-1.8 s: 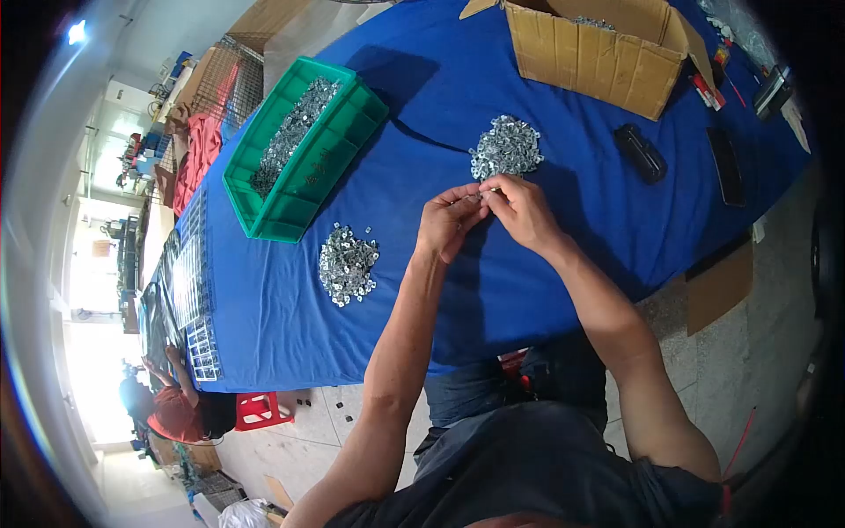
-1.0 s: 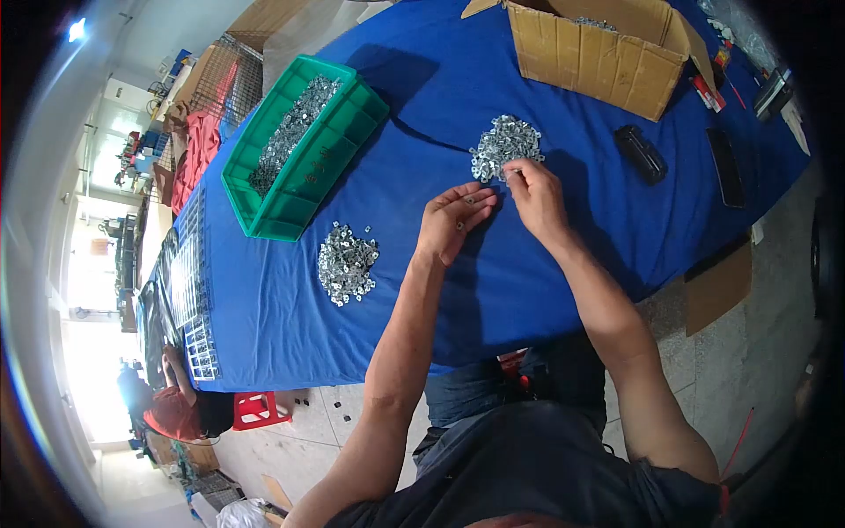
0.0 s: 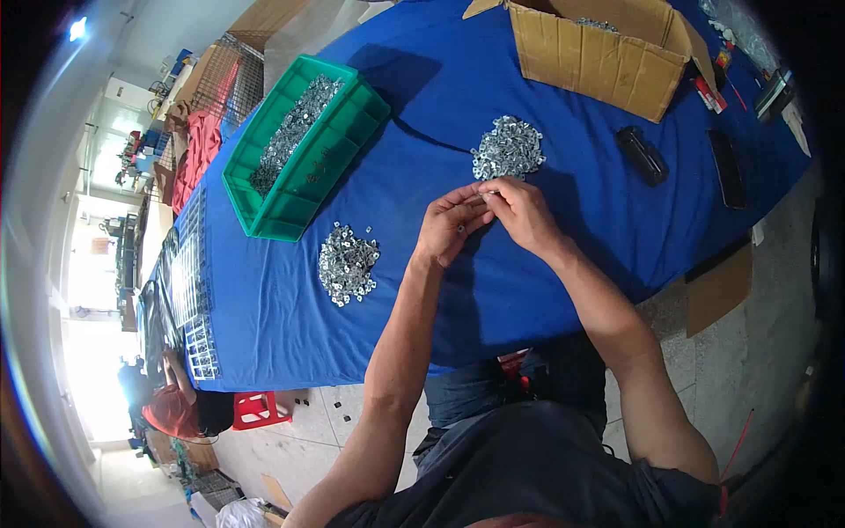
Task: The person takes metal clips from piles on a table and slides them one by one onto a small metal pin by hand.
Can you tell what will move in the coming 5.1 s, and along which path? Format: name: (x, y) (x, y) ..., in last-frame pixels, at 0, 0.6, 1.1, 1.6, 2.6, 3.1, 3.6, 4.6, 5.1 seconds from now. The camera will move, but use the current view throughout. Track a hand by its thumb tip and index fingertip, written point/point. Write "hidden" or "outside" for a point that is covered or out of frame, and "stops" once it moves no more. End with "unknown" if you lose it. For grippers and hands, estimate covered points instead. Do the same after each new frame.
small metal pin: (491, 193) (524, 165) (501, 183) (493, 189) (494, 189) (513, 175) (498, 188) (491, 197) (486, 201)
small handful of metal clips: (461, 227) (418, 199) (468, 210) (468, 219) (469, 225) (467, 224) (466, 209) stops
left hand: (475, 205)/(483, 187) (405, 186)/(407, 176) (461, 202)/(469, 189) (468, 201)/(477, 193) (475, 209)/(483, 190) (474, 212)/(478, 189) (467, 201)/(471, 188) stops
right hand: (490, 197)/(486, 190) (518, 168)/(512, 167) (499, 181)/(495, 181) (492, 193)/(489, 192) (492, 193)/(488, 190) (508, 177)/(507, 175) (495, 189)/(489, 189) (490, 202)/(485, 200) (484, 203)/(478, 200)

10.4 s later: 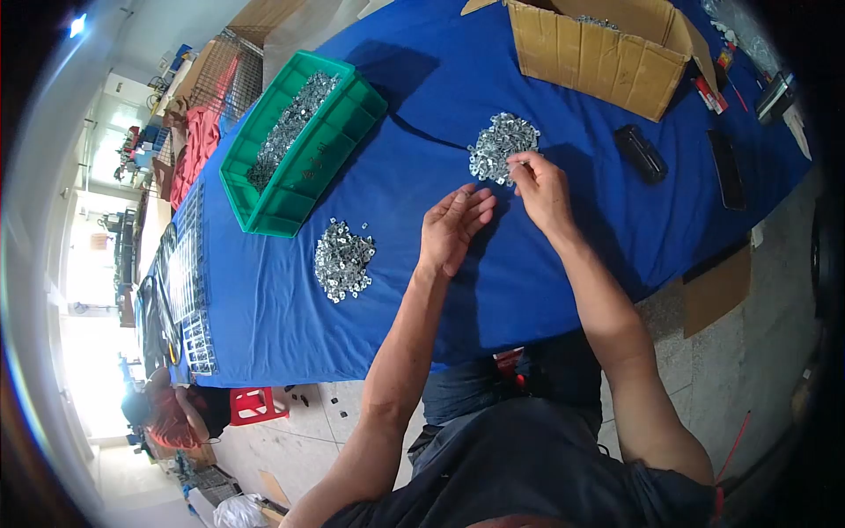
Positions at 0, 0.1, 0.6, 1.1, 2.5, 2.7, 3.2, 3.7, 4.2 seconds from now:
small metal pin: (519, 162) (517, 164) (493, 186) (490, 189) (492, 184) (490, 186) (484, 191) (496, 177) (520, 152)
left hand: (461, 194)/(473, 188) (460, 194)/(474, 188) (459, 190)/(477, 189) (464, 194)/(482, 190) (463, 195)/(471, 192) (457, 195)/(470, 191) (460, 193)/(469, 193) (465, 188)/(471, 191) (432, 181)/(425, 169)
right hand: (514, 167)/(509, 165) (513, 166)/(508, 164) (487, 191)/(483, 190) (484, 194)/(480, 189) (491, 186)/(486, 186) (488, 188)/(483, 187) (483, 196)/(477, 193) (492, 178)/(487, 177) (520, 153)/(514, 159)

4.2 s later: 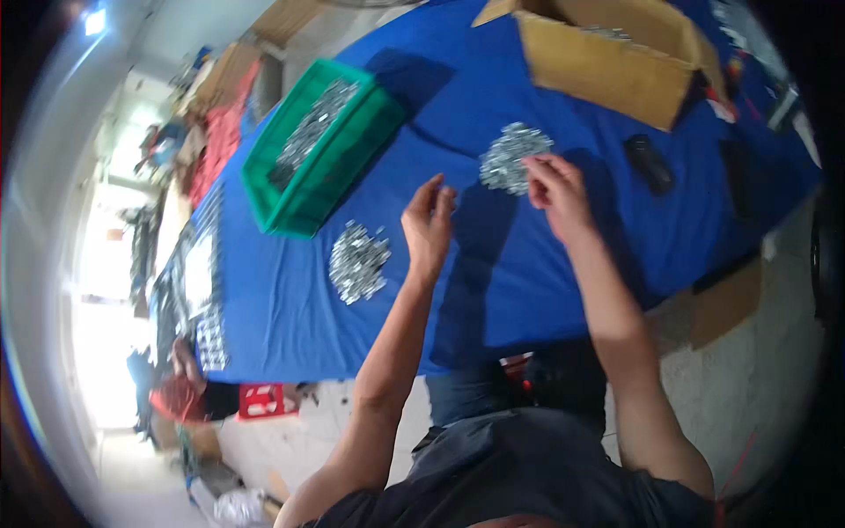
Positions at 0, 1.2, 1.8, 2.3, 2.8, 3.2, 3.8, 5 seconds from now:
small metal pin: (532, 162) (504, 192) (506, 190) (503, 194) (501, 197) (500, 198) (500, 196) (497, 184)
large handful of metal clips: hidden hidden hidden (350, 253) (341, 252) (300, 250) (438, 235) (469, 228)
left hand: (447, 189)/(440, 177) (363, 244)/(356, 255) (360, 241)/(354, 250) (354, 236)/(349, 254) (343, 230)/(342, 258) (283, 242)/(290, 243) (436, 216)/(449, 212) (468, 202)/(481, 200)
right hand: (531, 163)/(526, 169) (509, 187)/(502, 191) (507, 188)/(503, 190) unknown

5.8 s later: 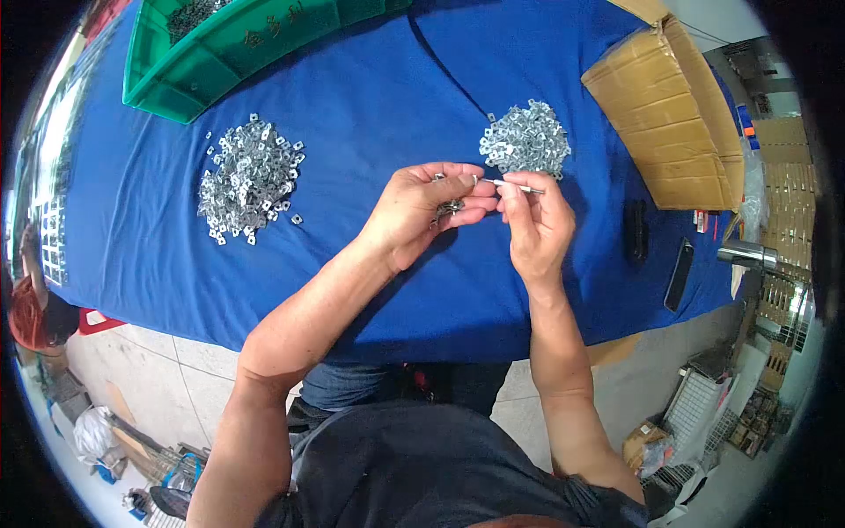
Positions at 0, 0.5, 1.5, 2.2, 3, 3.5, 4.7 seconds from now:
small metal pin: (514, 186) (505, 188) (528, 176) (525, 170) (511, 189) (512, 187) (504, 190)
large handful of metal clips: (449, 209) (449, 212) (445, 207) (430, 186) (453, 206) stops
left hand: (466, 177)/(480, 176) (466, 185)/(480, 175) (459, 175)/(477, 165) (429, 150)/(463, 148) (457, 176)/(481, 175) (457, 186)/(479, 172) (461, 195)/(485, 177)
right hand: (507, 188)/(507, 178) (501, 190)/(500, 182) (518, 176)/(517, 171) (522, 167)/(513, 162) (506, 190)/(503, 184) stops

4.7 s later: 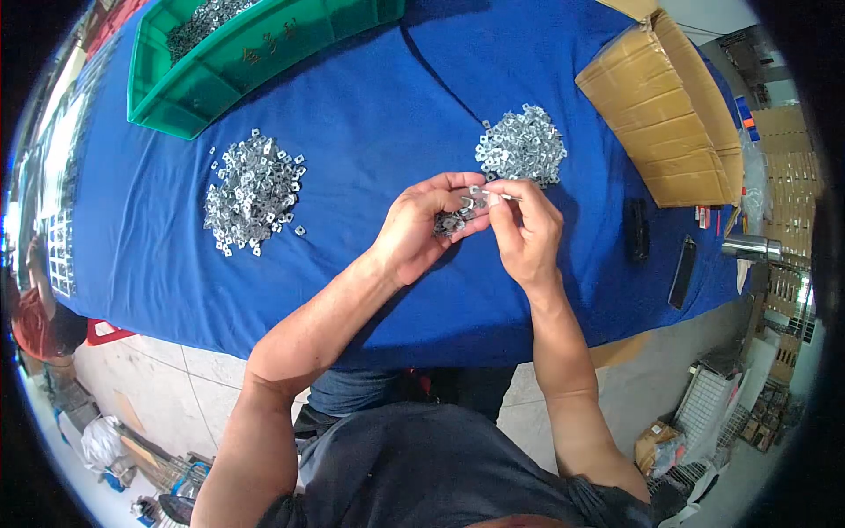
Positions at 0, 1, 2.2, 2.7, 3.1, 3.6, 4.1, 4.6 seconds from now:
small metal pin: (499, 195) (508, 200) (506, 196) (508, 194) (506, 197) (510, 199) (507, 199) (528, 193)
large handful of metal clips: (453, 219) (447, 217) (448, 217) (454, 221) (456, 223) (456, 225) (452, 223) (435, 216)
left hand: (457, 202)/(481, 183) (454, 197)/(478, 176) (455, 198)/(481, 180) (466, 193)/(485, 184) (466, 189)/(483, 187) (468, 189)/(487, 193) (465, 184)/(482, 194) (449, 186)/(461, 191)
right hand: (497, 195)/(492, 190) (498, 199)/(497, 196) (499, 197)/(497, 193) (502, 196)/(500, 188) (502, 197)/(500, 190) (507, 198)/(503, 195) (500, 199)/(501, 196) (525, 195)/(521, 187)

